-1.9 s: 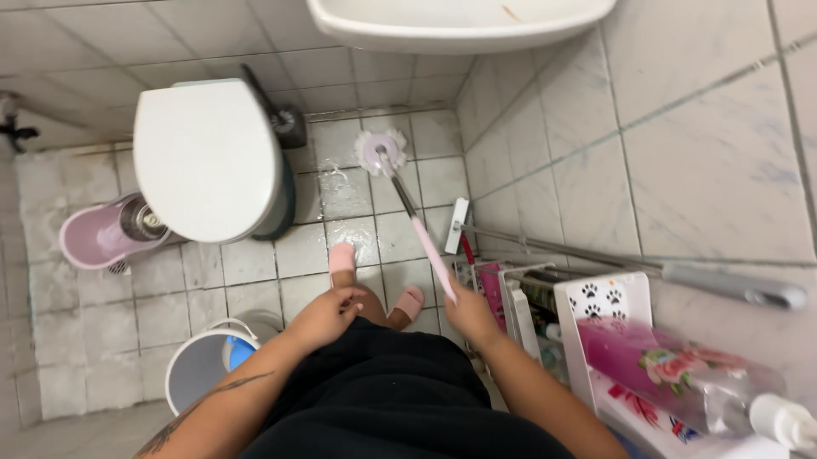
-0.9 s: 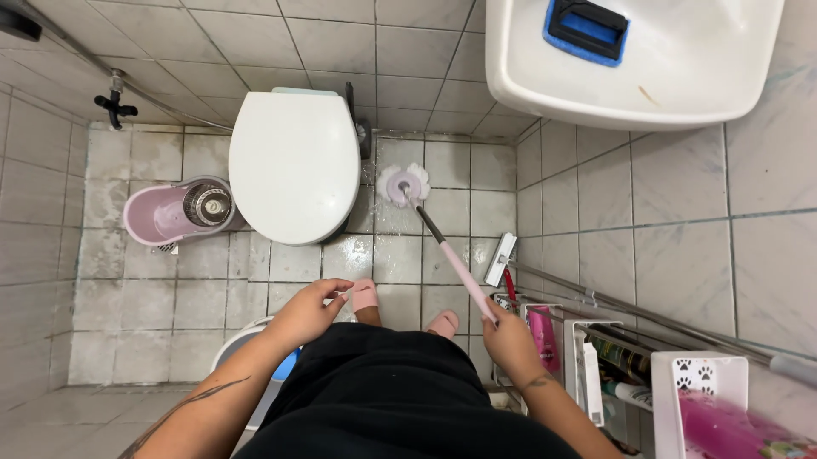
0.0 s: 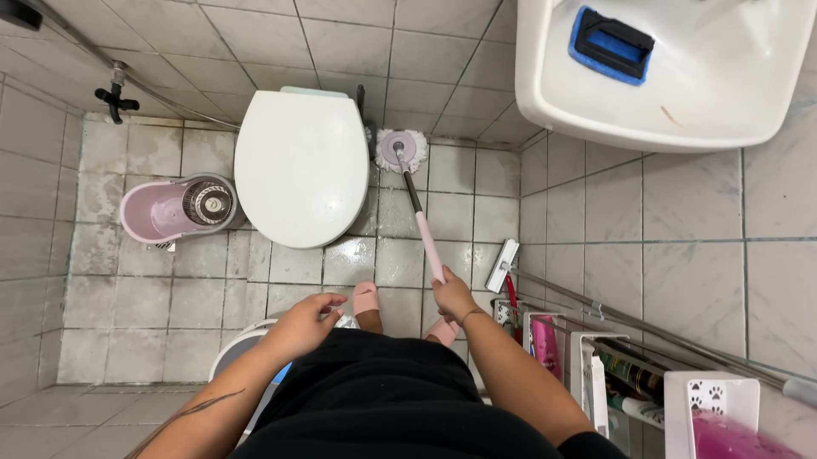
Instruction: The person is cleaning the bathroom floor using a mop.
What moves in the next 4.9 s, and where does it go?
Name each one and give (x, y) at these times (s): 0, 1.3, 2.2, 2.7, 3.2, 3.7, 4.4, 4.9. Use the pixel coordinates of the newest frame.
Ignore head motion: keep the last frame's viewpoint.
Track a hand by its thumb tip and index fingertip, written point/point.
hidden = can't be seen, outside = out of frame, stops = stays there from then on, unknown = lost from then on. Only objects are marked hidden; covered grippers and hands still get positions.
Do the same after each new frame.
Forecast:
pink-handled spin mop: (417, 209) (439, 280) (456, 332) (448, 276) (472, 325) (489, 312) (488, 276) (476, 249)
left hand: (342, 312)/(344, 299) (359, 299)/(366, 288) (389, 358)/(393, 346) (403, 372)/(406, 358) (429, 373)/(432, 360) (411, 347)/(414, 331) (406, 313)/(411, 302) (350, 305)/(355, 293)
right hand: (433, 281)/(442, 265) (472, 370)/(472, 347) (509, 428)/(502, 399) (487, 349)/(483, 328) (509, 410)/(505, 386) (537, 403)/(535, 380) (498, 351)/(499, 333) (490, 328)/(491, 305)

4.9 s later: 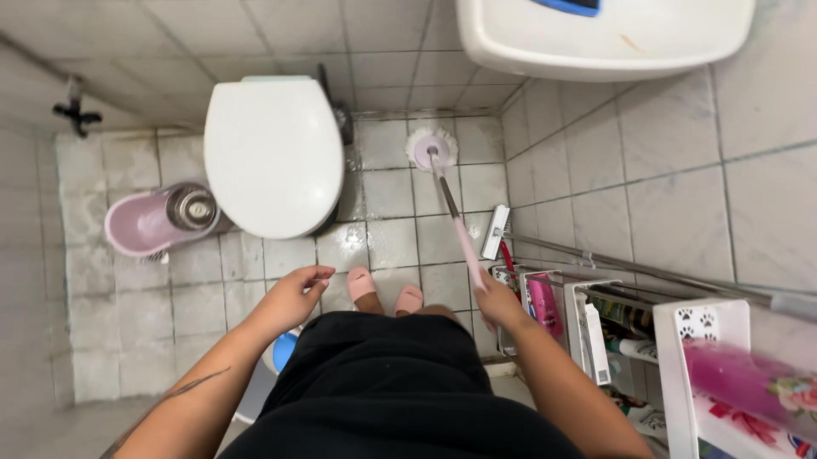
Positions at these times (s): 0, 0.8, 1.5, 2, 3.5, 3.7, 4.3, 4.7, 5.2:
pink-handled spin mop: (454, 214) (433, 272) (343, 301) (380, 306) (188, 302) (176, 313) (116, 381) (93, 351) (40, 352)
left hand: (327, 282)/(333, 271) (393, 328)/(394, 314) (369, 382)/(367, 366) (357, 397)/(355, 381) (228, 371)/(225, 358) (201, 383)/(199, 370) (97, 454)/(99, 440) outside/(54, 453) (7, 432)/(14, 423)
right hand: (478, 290)/(478, 268) (515, 304)/(498, 282) (425, 295)/(404, 281) (478, 300)/(454, 287) (251, 265)/(239, 256) (230, 269)/(216, 266) (150, 317)/(141, 323) (99, 277)/(98, 284) (28, 265)/(25, 280)

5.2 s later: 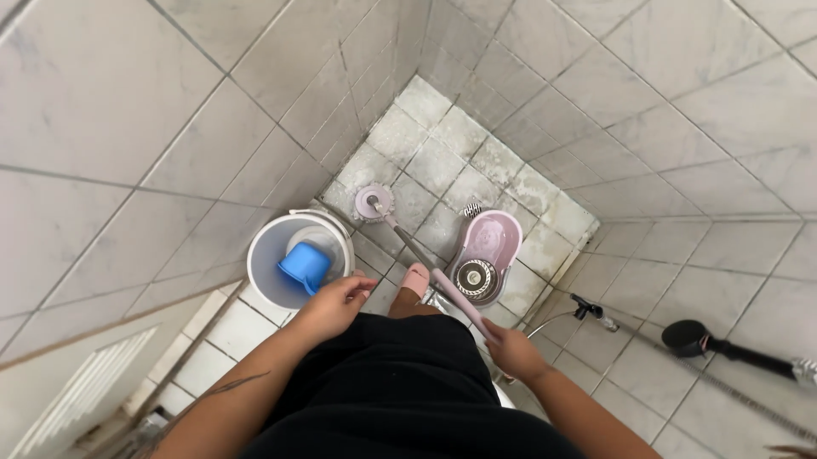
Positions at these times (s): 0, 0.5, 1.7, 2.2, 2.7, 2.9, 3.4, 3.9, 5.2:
pink-handled spin mop: (426, 264) (436, 252) (433, 207) (402, 227) (396, 228) (407, 226) (418, 164) (425, 167) (469, 237)
left hand: (367, 294)/(374, 284) (386, 274)/(393, 265) (371, 275)/(377, 265) (345, 251)/(354, 242) (337, 231)/(348, 224) (336, 228)/(346, 222) (341, 219)/(349, 212) (332, 220)/(343, 214) (344, 204)/(351, 201)
right hand: (483, 340)/(479, 314) (501, 316)/(490, 296) (463, 267)/(464, 251) (444, 299)/(441, 275) (446, 295)/(448, 276) (456, 298)/(458, 279) (422, 224)/(427, 218) (431, 242)/(441, 225) (463, 314)/(475, 303)

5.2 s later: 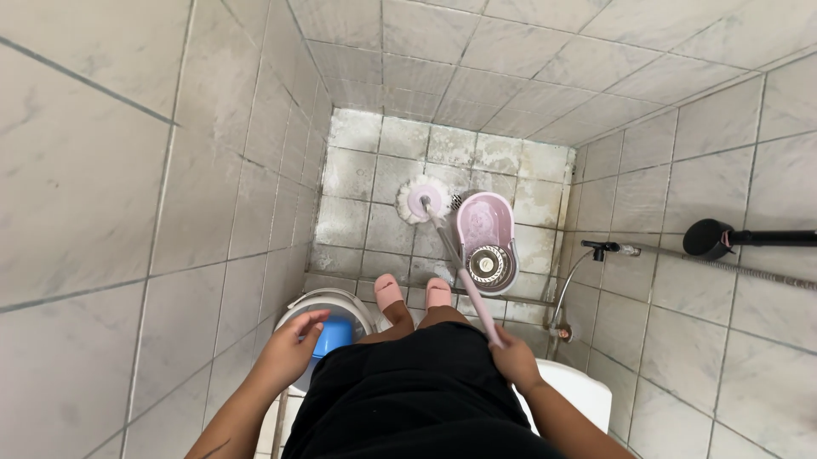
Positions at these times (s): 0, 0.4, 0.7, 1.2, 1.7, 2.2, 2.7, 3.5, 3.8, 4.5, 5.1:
pink-handled spin mop: (457, 261) (443, 190) (459, 222) (486, 189) (531, 198) (513, 136) (507, 145) (529, 152) (566, 148) (566, 168) (543, 230)
left hand: (322, 325)/(328, 313) (320, 329)/(327, 315) (324, 320)/(331, 307) (386, 207)/(389, 201) (476, 124)/(482, 127) (477, 51)/(482, 60) (469, 58)/(474, 68) (482, 48)/(487, 60) (486, 49)/(490, 63) (494, 76)/(498, 88) (502, 123)/(505, 133)
right hand: (489, 341)/(495, 321) (462, 250)/(465, 235) (492, 295)/(498, 275) (512, 256)/(516, 239) (548, 277)/(552, 268) (468, 179)/(479, 188) (453, 177)/(467, 187) (475, 175)/(489, 186) (519, 175)/(529, 183) (516, 193)/(525, 201) (498, 275)/(510, 278)

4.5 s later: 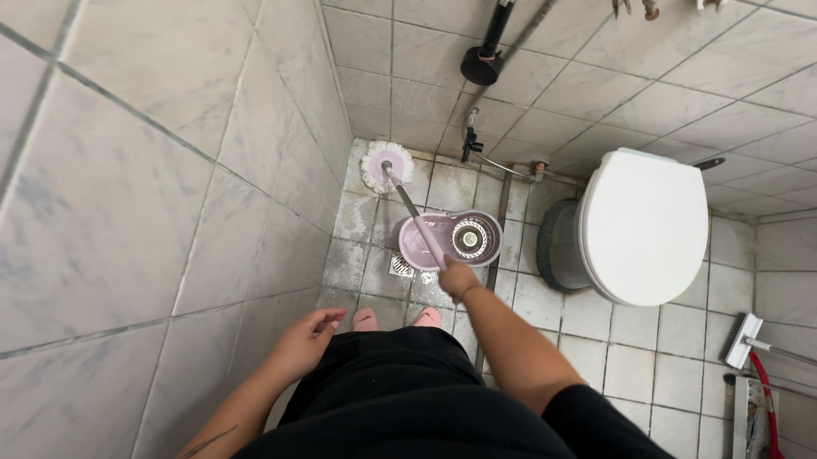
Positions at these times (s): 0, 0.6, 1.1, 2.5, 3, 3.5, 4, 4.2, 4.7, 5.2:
pink-handled spin mop: (415, 214) (478, 241) (446, 237) (486, 352) (500, 341) (513, 300) (515, 343) (521, 389) (497, 338) (494, 333)
pink mop bucket with metal spinner: (449, 240) (449, 240) (449, 240) (449, 240) (494, 250) (499, 228) (448, 204) stops
left hand: (335, 325)/(344, 311) (384, 313)/(390, 302) (454, 292)/(477, 278) (465, 430)/(470, 433) (476, 412)/(479, 406) (484, 355)/(490, 352) (498, 428)/(500, 423) outside (456, 408)/(456, 399) (439, 387)/(445, 388)
right hand: (442, 271)/(446, 254) (528, 298)/(528, 279) (473, 309)/(471, 283) (483, 442)/(490, 427) (499, 423)/(506, 404) (508, 366)/(512, 351) (519, 436)/(527, 418) outside (465, 412)/(474, 404) (461, 406)/(473, 397)

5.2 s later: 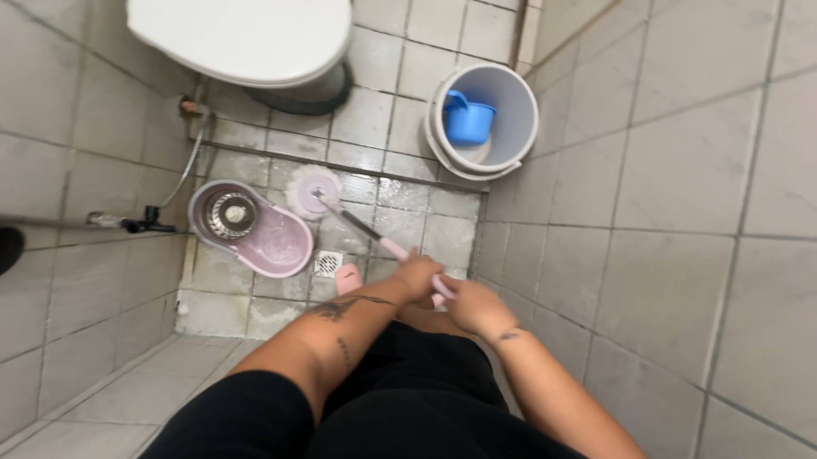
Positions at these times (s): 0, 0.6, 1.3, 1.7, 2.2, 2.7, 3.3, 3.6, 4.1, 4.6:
pink-handled spin mop: (375, 237) (520, 272) (348, 231) (309, 229) (292, 214) (231, 147) (378, 216) (403, 195) (399, 206) (403, 91)
left hand: (435, 291)/(436, 282) (544, 344)/(544, 338) (399, 281)/(396, 275) (378, 275)/(377, 272) (380, 275)/(382, 271) (294, 199)/(298, 179) (434, 305)/(443, 280) (440, 257)/(444, 254) (382, 269)/(397, 238) (387, 222)/(399, 201)
right hand: (445, 301)/(438, 279) (567, 353)/(560, 327) (400, 305)/(398, 282) (381, 299)/(372, 271) (385, 315)/(377, 272) (295, 216)/(292, 198) (442, 318)/(444, 291) (428, 290)/(431, 268) (429, 314)/(436, 286) (432, 172)/(434, 155)

